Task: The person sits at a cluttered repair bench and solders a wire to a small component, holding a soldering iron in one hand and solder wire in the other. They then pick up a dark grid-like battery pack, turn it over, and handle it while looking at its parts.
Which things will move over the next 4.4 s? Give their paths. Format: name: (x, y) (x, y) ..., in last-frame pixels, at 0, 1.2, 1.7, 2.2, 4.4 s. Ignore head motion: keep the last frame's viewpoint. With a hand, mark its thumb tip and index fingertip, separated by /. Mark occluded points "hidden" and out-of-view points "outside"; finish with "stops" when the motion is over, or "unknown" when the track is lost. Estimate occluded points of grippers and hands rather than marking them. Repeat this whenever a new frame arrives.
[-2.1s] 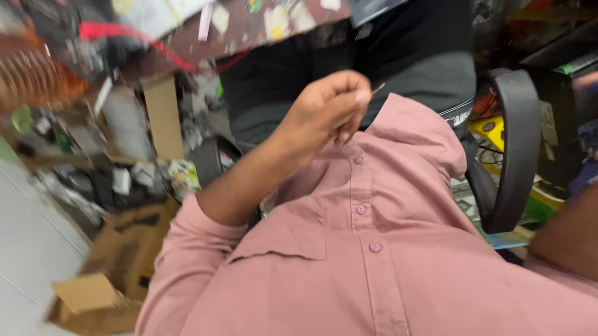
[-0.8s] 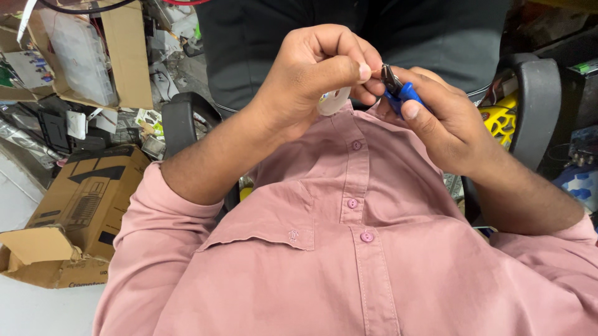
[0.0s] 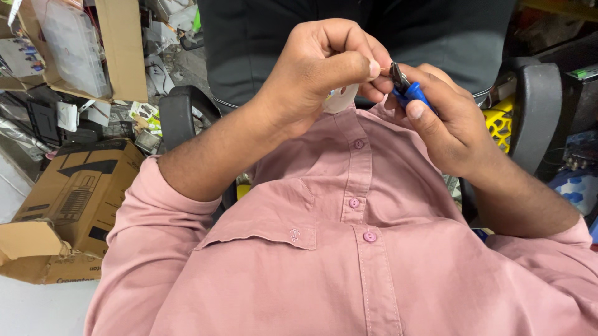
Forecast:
small white spool of copper solder wick: (341, 97) (338, 91) (352, 92) (350, 86) (351, 73)
left hand: (371, 64)/(369, 67) (364, 58)/(367, 67) (379, 61)/(380, 69) (379, 67)/(379, 76) (373, 39)/(376, 51)

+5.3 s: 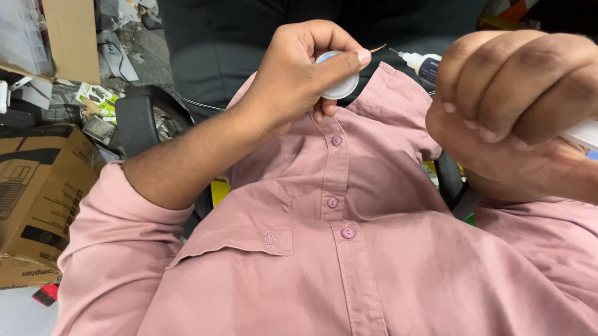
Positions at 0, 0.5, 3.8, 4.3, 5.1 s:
small white spool of copper solder wick: (336, 75) (337, 77) (317, 74) (331, 70) (325, 34)
left hand: (366, 55)/(360, 65) (366, 57)/(363, 66) (335, 49)/(332, 55) (352, 51)/(348, 53) (348, 11)/(343, 19)
right hand: outside/(519, 141) outside/(515, 140) outside outside outside

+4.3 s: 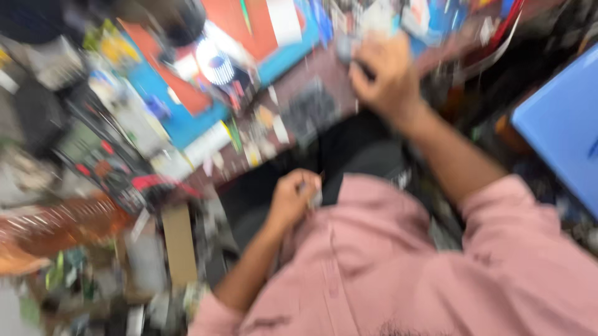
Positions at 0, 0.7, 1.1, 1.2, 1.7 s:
small white spool of copper solder wick: (315, 197) (305, 182) stops
dark grey computer mouse: (349, 50) (396, 64) (402, 69) (402, 70) (381, 70)
left hand: (320, 182)/(319, 184) (309, 166)/(311, 170) stops
right hand: (354, 72)/(358, 57) (356, 68)/(354, 49) (355, 72)/(354, 53) (356, 72)/(354, 53) (351, 71)/(351, 46)

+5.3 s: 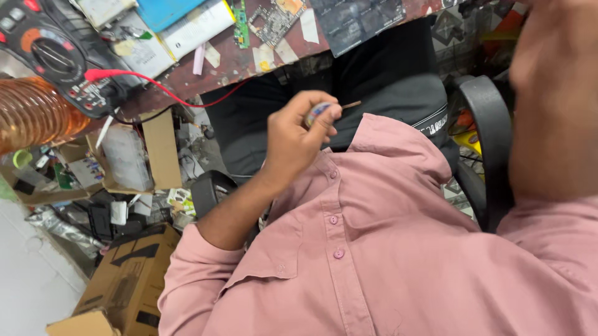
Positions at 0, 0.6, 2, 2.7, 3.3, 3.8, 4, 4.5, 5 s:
small white spool of copper solder wick: (320, 116) (331, 74) outside outside outside stops
black soldering iron: hidden (500, 49) (457, 23) (452, 32) (442, 32) (437, 33) stops
left hand: (336, 107)/(335, 103) (347, 63)/(345, 51) (372, 1)/outside (366, 1)/outside (366, 3)/outside (366, 9)/outside (365, 9)/outside stops
right hand: outside/(553, 2) (529, 44)/(528, 60) (435, 22)/outside (429, 28)/(439, 8) (421, 25)/(427, 8) (419, 21)/(423, 5) (418, 19)/(420, 4) (419, 23)/(422, 5) (419, 24)/(422, 6)

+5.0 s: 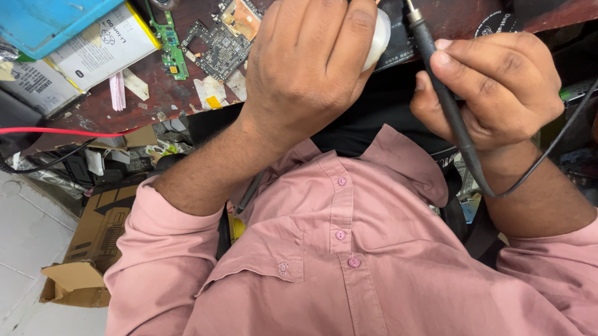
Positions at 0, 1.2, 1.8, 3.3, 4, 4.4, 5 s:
small white spool of copper solder wick: (379, 37) (382, 41) (382, 42) (387, 40) (390, 33) stops
left hand: (350, 42)/outside (350, 40)/outside (352, 42)/outside (353, 32)/outside (351, 29)/outside stops

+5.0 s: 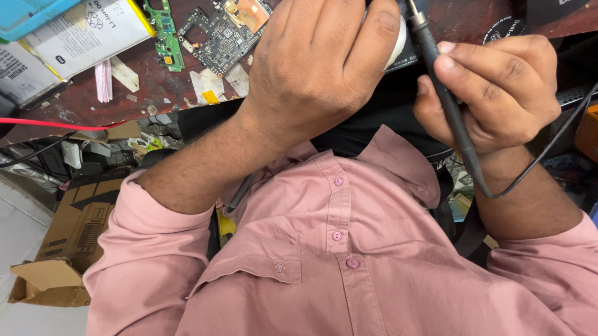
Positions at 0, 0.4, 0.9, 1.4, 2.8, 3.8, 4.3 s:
right hand: (425, 76)/(437, 59) (432, 80)/(449, 62) (432, 75)/(440, 58) (427, 74)/(437, 58) (435, 81)/(443, 66) (431, 75)/(442, 55) (439, 74)/(449, 55)

